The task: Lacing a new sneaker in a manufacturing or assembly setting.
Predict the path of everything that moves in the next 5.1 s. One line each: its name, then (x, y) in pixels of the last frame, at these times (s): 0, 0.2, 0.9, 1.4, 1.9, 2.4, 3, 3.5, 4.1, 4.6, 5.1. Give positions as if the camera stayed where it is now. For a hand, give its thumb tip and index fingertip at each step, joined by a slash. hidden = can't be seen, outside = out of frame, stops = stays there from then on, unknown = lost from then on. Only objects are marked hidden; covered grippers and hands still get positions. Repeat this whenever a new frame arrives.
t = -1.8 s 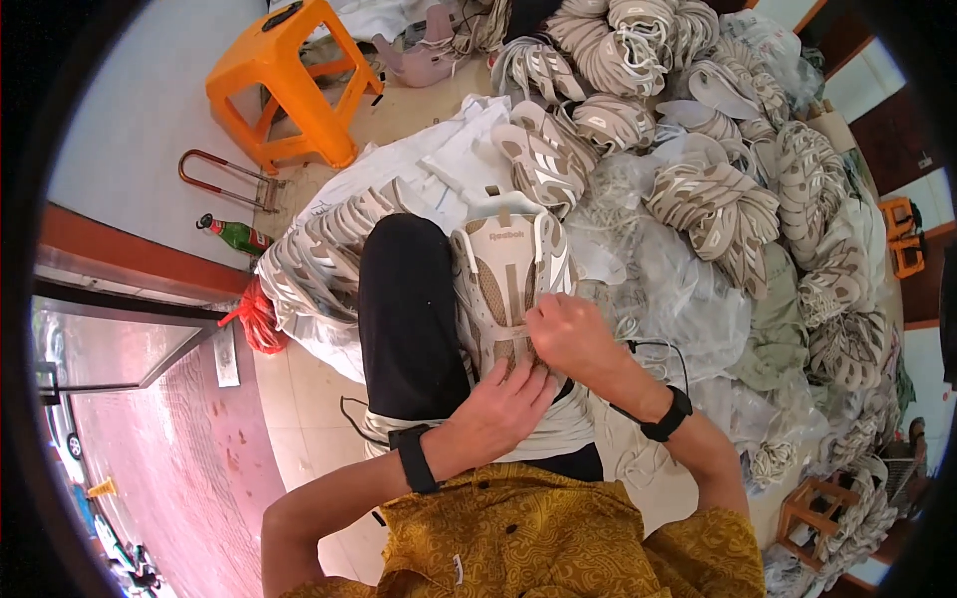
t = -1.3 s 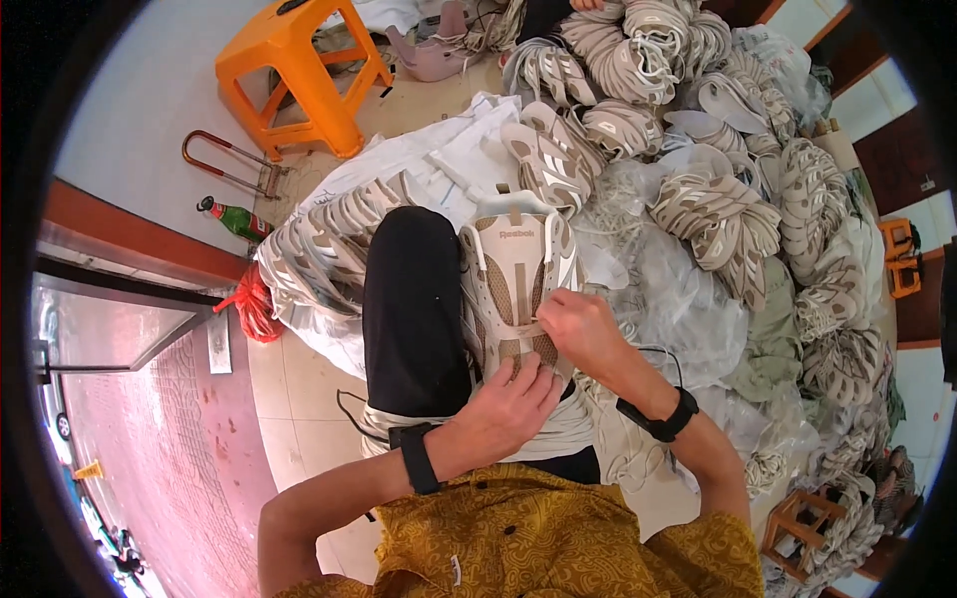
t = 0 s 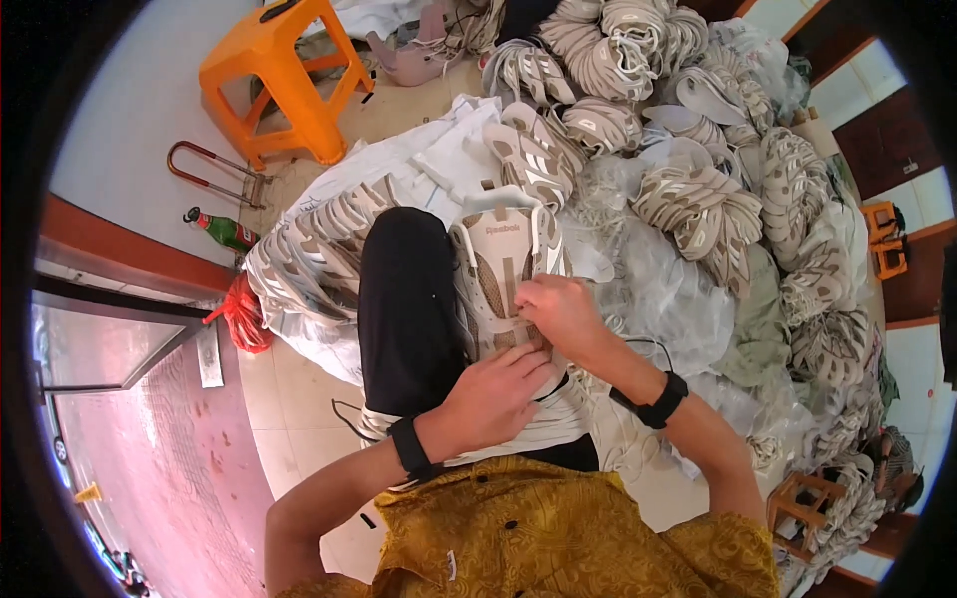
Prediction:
beige and white sneaker upper: (508, 287) (516, 291) (511, 289) (512, 295) (507, 290) (508, 289) (522, 285) (531, 286) (526, 293) stops
flat cream shoelace: (517, 315) (523, 313) (514, 319) (510, 314) (515, 306) (508, 314) (499, 334) (430, 284) (455, 305) (550, 326) (604, 357)
left hand: (535, 399)/(553, 364) (476, 298)/(487, 288) (498, 325)/(499, 316) (494, 318)/(488, 313) (488, 320)/(490, 313) (500, 312)/(488, 310) (505, 346)/(508, 324) (225, 210)/(248, 208) unknown
right hand: (528, 307)/(525, 303) (539, 312)/(537, 301) (534, 312)/(531, 307) (521, 318)/(520, 301) (518, 309)/(515, 300) (520, 316)/(520, 300) (500, 348)/(503, 336) (509, 339)/(502, 294) (546, 331)/(542, 320) (814, 254)/(808, 233) unknown

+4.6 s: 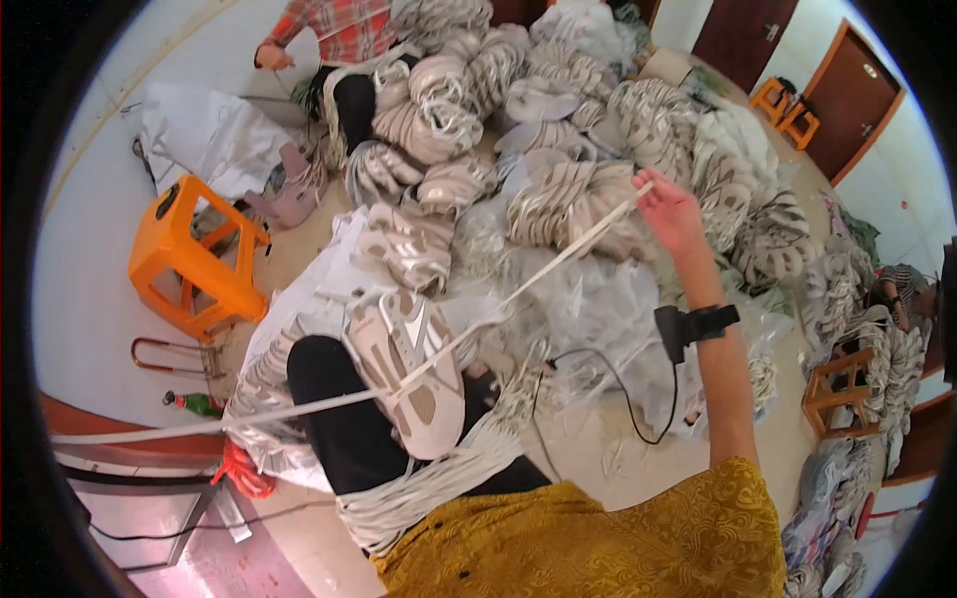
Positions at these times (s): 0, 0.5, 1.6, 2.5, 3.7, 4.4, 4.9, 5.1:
flat cream shoelace: (396, 390) (406, 399) (192, 361) (379, 399) (401, 395) (405, 400) stops
left hand: (70, 356)/(75, 341) (164, 30)/(179, 20) unknown
right hand: (659, 182)/(646, 167) (838, 56)/(830, 46) unknown

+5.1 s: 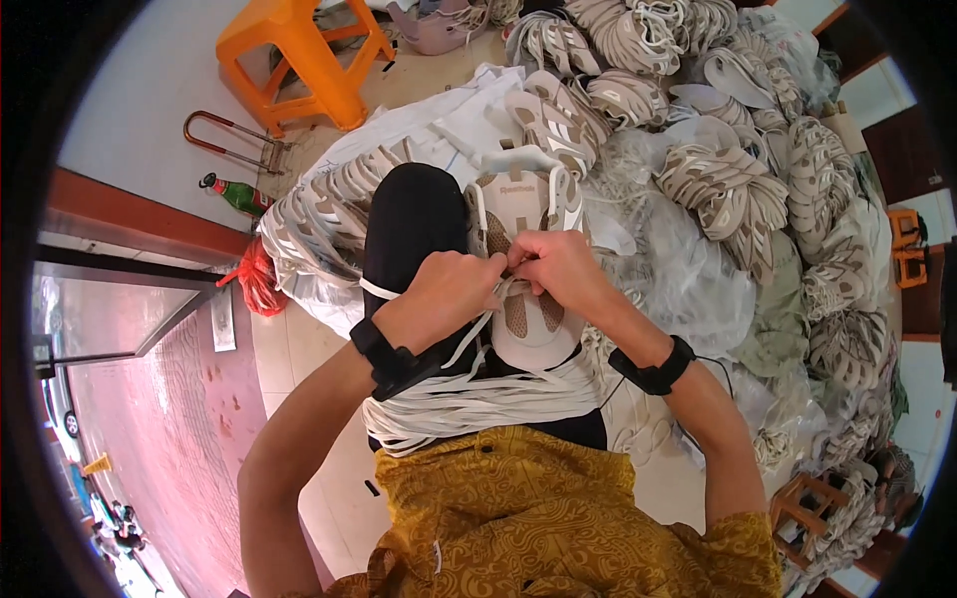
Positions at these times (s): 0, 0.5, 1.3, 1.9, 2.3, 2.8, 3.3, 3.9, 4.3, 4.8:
flat cream shoelace: (508, 287) (500, 289) (538, 293) (546, 295) (544, 292) (551, 295) (543, 289) (540, 289) (527, 291) (535, 285)
left hand: (492, 298)/(488, 274) (496, 291)/(482, 278) (533, 252)/(528, 256) (533, 271)/(520, 272) (538, 267)/(529, 270) (544, 269)/(540, 269) (537, 261)/(533, 264) (534, 277)/(526, 284) (530, 271)/(519, 279) (538, 268)/(533, 274)
right hand: (522, 268)/(517, 266) (507, 269)/(499, 256) (558, 300)/(550, 290) (557, 286)/(562, 287) (558, 286)/(567, 290) (552, 287)/(557, 283) (558, 283)/(567, 281) (561, 281)/(569, 279) (556, 289)/(566, 286) (558, 279)/(569, 277)

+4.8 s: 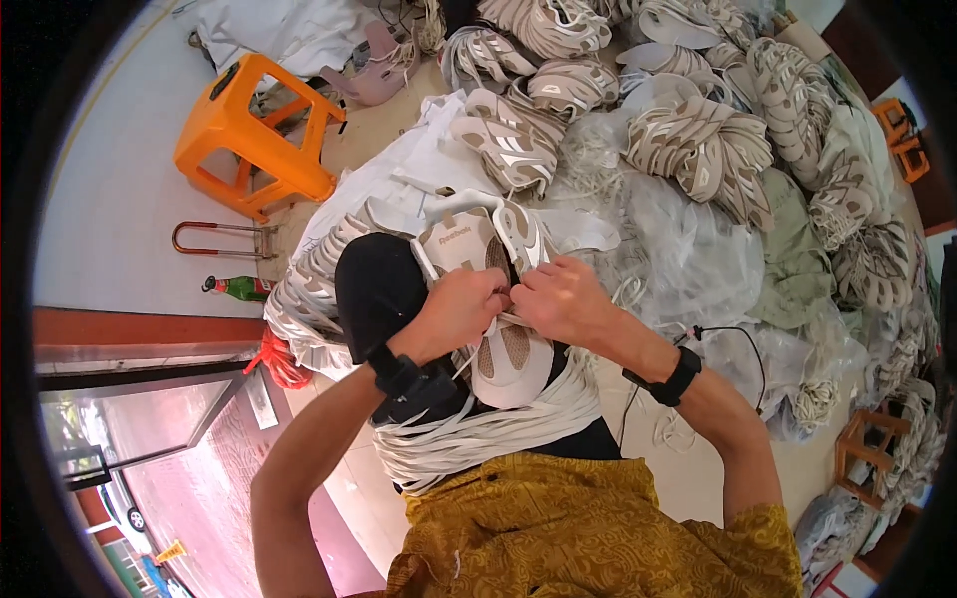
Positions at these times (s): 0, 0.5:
flat cream shoelace: (502, 318) (482, 301)
left hand: (501, 302)/(500, 308) (471, 284)/(478, 282)
right hand: (523, 306)/(533, 302) (492, 303)/(497, 292)

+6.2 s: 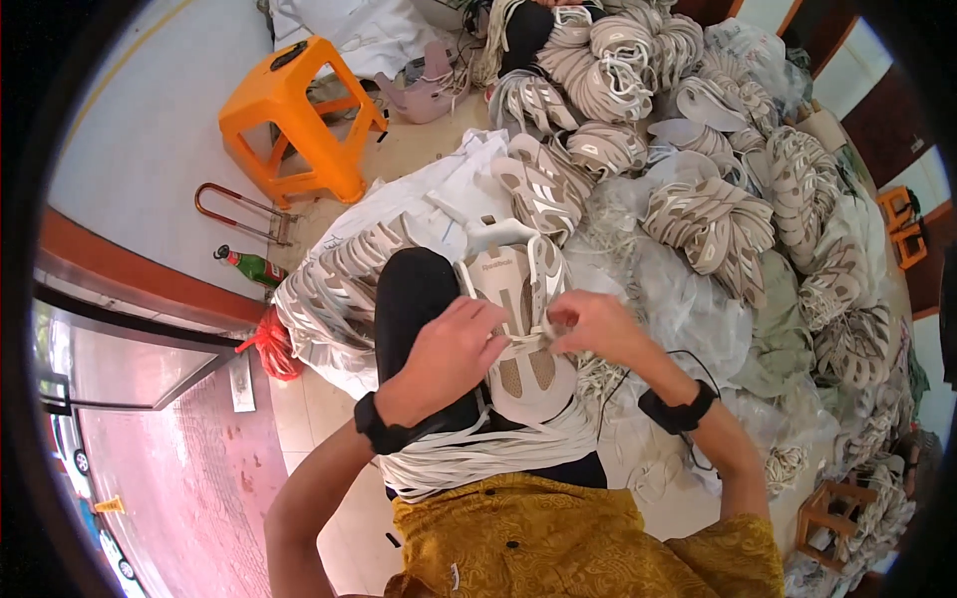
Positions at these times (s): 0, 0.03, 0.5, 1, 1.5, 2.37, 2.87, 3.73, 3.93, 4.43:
flat cream shoelace: (526, 341) (529, 341) (554, 334) (539, 342) (588, 341) (591, 358) (518, 343) (492, 321) (510, 347) (526, 404)
left hand: (486, 336)/(489, 311) (505, 343)/(509, 319) (527, 352)/(533, 330) (511, 320)/(510, 310) (549, 321)/(552, 313) (573, 306)/(571, 302) (199, 277)/(200, 253) (128, 387)/(118, 376) (126, 387)/(112, 379) (108, 384)/(109, 371)
right hand: (563, 348)/(555, 324) (559, 351)/(553, 327) (596, 282)/(592, 279) (582, 337)/(583, 326) (638, 347)/(638, 344) (650, 380)/(647, 357) (746, 270)/(740, 249) (920, 216)/(920, 208) (922, 251)/(923, 247) (942, 290)/(940, 275)

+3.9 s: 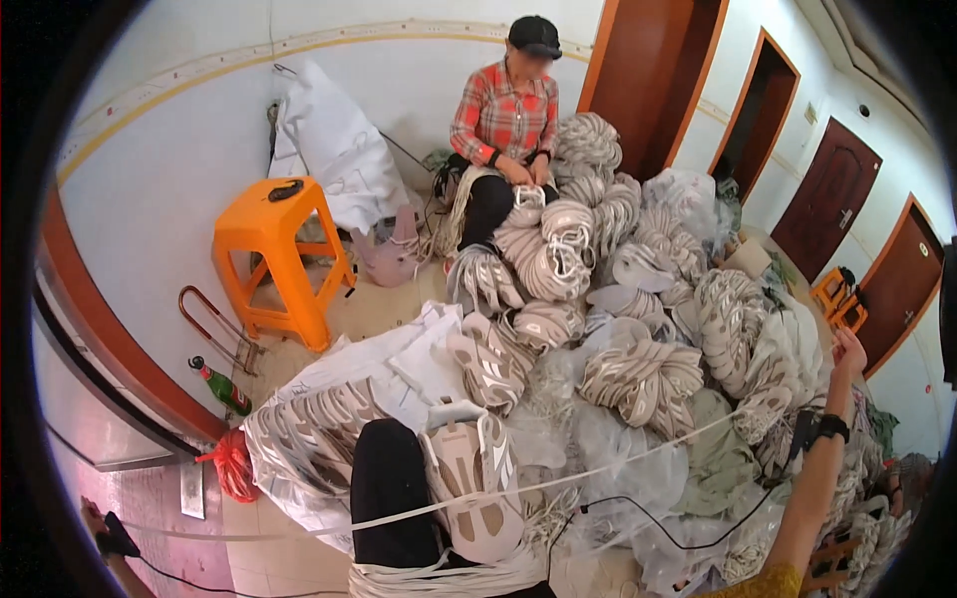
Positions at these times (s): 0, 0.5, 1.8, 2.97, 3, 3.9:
flat cream shoelace: (478, 498) (494, 526) (457, 505) (467, 505) (468, 504) (482, 504)
left hand: (88, 441)/(76, 425) (73, 428)/(75, 416) (441, 497)/(441, 494) (439, 498)/(436, 495) (440, 498)/(438, 494) (472, 481)/(476, 484)
right hand: (843, 332)/(845, 327) (869, 352)/(866, 340) (466, 498)/(463, 500) (490, 502)/(486, 498) (493, 501)/(489, 497) (501, 492)/(505, 492)

